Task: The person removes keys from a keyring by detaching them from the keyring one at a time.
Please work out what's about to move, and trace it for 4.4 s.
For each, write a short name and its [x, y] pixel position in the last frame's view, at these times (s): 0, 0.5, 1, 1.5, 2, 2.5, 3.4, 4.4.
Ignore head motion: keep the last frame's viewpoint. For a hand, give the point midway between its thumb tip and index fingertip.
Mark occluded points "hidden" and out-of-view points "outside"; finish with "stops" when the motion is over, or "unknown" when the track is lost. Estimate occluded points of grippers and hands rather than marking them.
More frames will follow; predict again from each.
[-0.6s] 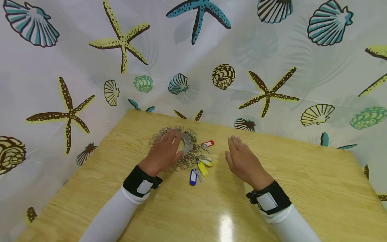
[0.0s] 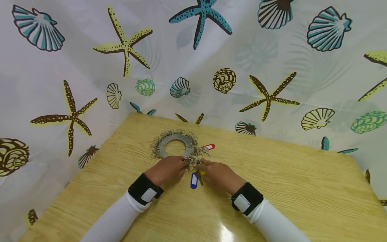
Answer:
metal key organizer ring with tagged keys: [175, 148] [179, 150] [191, 156] [204, 164] stops
key with red tag: [208, 148] [208, 148] [216, 145] [224, 152] [227, 153] [224, 153] [236, 163] hidden
left hand: [190, 164] [195, 168] [208, 177] [221, 189] [225, 192] [223, 191] [222, 190] [221, 189]
right hand: [200, 169] [207, 170] [223, 178] [237, 189] [241, 190] [230, 157] [239, 168] [241, 167]

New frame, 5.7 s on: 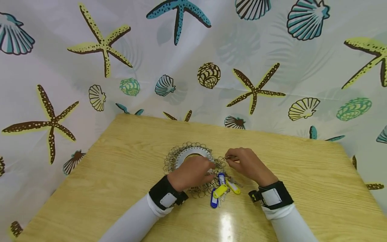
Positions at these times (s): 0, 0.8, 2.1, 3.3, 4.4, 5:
left hand: [214, 171] [224, 161] [221, 160] stops

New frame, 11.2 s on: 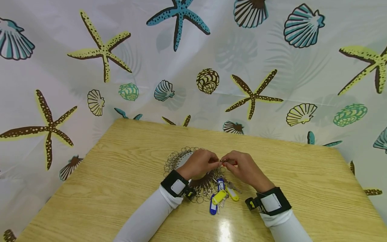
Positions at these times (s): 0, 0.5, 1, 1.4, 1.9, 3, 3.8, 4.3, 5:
key with red tag: [227, 164] [227, 164] [227, 164] [227, 164] [227, 165] [228, 165] [229, 164] [228, 164] [240, 163]
right hand: [222, 161] [221, 162] [222, 161] [221, 162] [221, 163] [222, 162] [223, 162] [223, 162] [237, 159]

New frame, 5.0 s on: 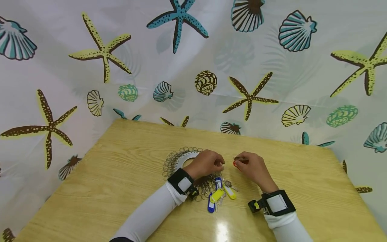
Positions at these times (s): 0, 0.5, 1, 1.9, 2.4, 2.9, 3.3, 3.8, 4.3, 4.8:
key with red tag: [237, 162] [267, 170] [292, 181] [296, 181] stops
key with yellow tag: [230, 192] [230, 192] [230, 192] [230, 192] [230, 192] [229, 191] [229, 190] [225, 182] [224, 176] [226, 179]
left hand: [224, 165] [227, 169] [225, 167] [219, 162] [217, 164] [215, 163] [215, 163] [216, 165] stops
right hand: [234, 159] [261, 162] [285, 173] [293, 174] [251, 169] [224, 179] [224, 178] [222, 168] [218, 164] [216, 165]

